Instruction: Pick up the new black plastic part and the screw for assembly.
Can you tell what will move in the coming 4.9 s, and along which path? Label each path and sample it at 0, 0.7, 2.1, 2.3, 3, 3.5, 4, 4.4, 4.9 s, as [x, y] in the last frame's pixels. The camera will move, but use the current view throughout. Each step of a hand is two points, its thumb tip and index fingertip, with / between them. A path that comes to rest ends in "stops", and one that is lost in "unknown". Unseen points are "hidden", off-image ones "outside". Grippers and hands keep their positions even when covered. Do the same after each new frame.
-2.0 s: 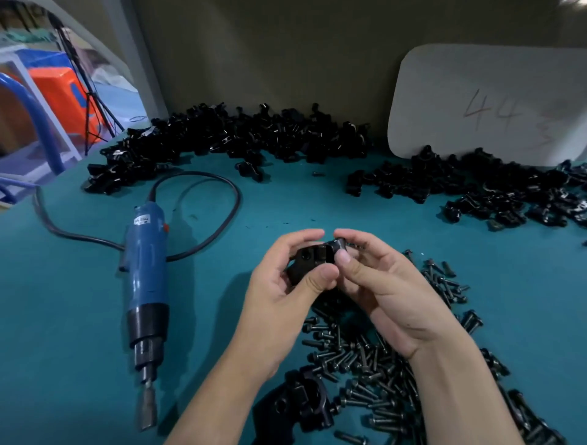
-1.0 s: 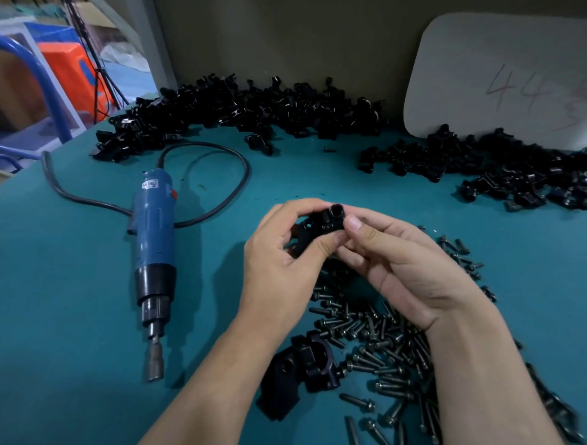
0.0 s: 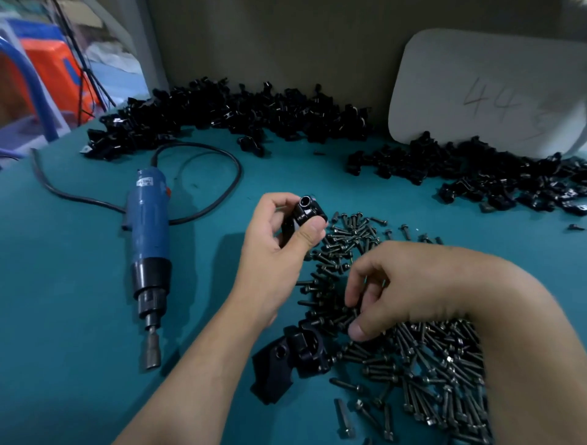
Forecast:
black plastic clamp part: [303, 216] [312, 227] [309, 233] [308, 234] [306, 232] [309, 235] stops
metal screw: hidden [347, 213] [337, 227] [336, 228] [334, 228] hidden hidden hidden hidden
left hand: [324, 219]/[308, 206] [325, 234]/[318, 218] [330, 241]/[322, 222] [329, 240]/[321, 221] [326, 239]/[318, 219] [329, 242]/[321, 221] stops
right hand: [341, 337]/[345, 306] [353, 218]/[347, 210] [338, 213]/[339, 232] [336, 202]/[346, 232] [336, 210]/[339, 236] [335, 207]/[343, 239] [333, 210]/[345, 239] [332, 218]/[339, 241] [333, 217]/[335, 233]

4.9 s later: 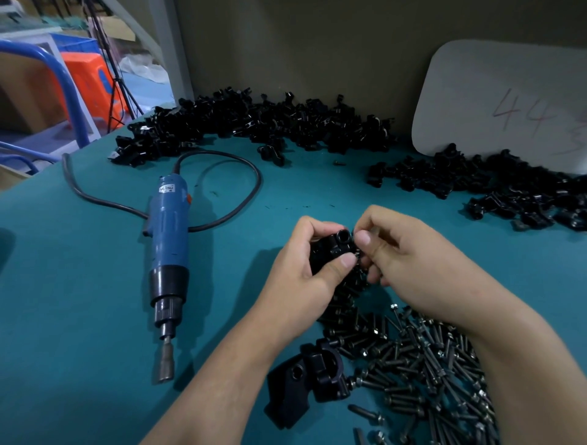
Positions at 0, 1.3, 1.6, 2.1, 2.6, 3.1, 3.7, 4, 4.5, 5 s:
black plastic clamp part: [330, 250] [325, 244] [330, 248] [333, 251] [333, 251] [332, 251] [317, 241] [308, 245] [315, 251] [320, 256]
metal screw: hidden hidden hidden [354, 247] [354, 249] [353, 249] [315, 217] [305, 216] [310, 220] [315, 223]
metal screw: hidden hidden hidden hidden hidden hidden hidden hidden [400, 188] [351, 229]
left hand: [351, 258]/[343, 236] [355, 249]/[339, 225] [360, 257]/[353, 233] [358, 261]/[348, 246] [359, 260]/[350, 247] [353, 259]/[343, 247] [327, 230]/[335, 230] [315, 226]/[329, 221] [325, 228]/[350, 231] [329, 233]/[344, 235]
right hand: [356, 231]/[357, 248] [352, 229]/[352, 245] [356, 241]/[354, 255] [351, 237]/[356, 260] [354, 252]/[352, 245] [352, 232]/[352, 262] [403, 377]/[410, 370] [420, 340]/[417, 340] [395, 194]/[381, 190] [348, 221]/[350, 223]

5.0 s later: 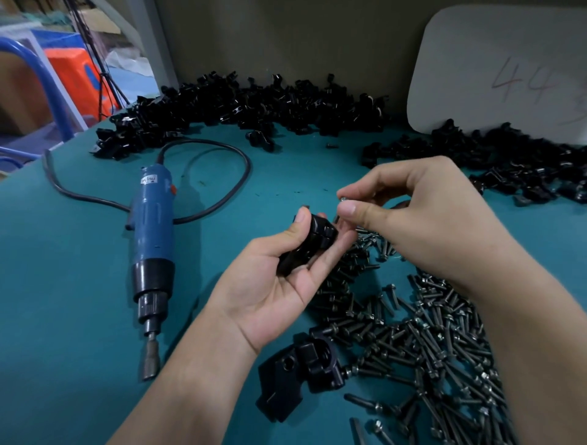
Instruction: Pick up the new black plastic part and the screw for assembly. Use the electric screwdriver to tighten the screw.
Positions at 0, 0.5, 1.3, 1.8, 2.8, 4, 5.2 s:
black plastic clamp part: [310, 241] [312, 243] [319, 245] [321, 248] [319, 246] [62, 196] hidden
blue electric screwdriver: [153, 248] [153, 248] [153, 248] [153, 248] [153, 248] [171, 237] hidden
metal screw: [303, 207] [309, 211] [316, 213] [319, 216] [319, 214] hidden hidden
metal screw: [340, 210] [335, 225] hidden hidden hidden hidden hidden
left hand: [317, 216]/[336, 219] [322, 219]/[338, 221] [327, 225]/[354, 228] [327, 227]/[356, 232] [327, 226]/[356, 234] [69, 185]/[76, 184] unknown
right hand: [337, 203]/[340, 204] [338, 213]/[346, 220] [329, 217]/[353, 241] [326, 212]/[363, 252] [325, 208]/[361, 249] [137, 252]/[177, 233] unknown

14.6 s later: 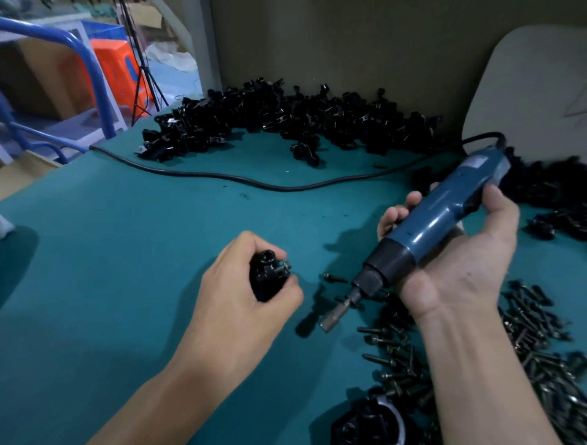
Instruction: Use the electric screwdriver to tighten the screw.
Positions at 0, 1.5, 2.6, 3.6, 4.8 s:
black plastic clamp part: hidden [233, 253] [236, 254] [252, 265] hidden
metal screw: hidden [248, 242] [251, 243] [270, 261] hidden

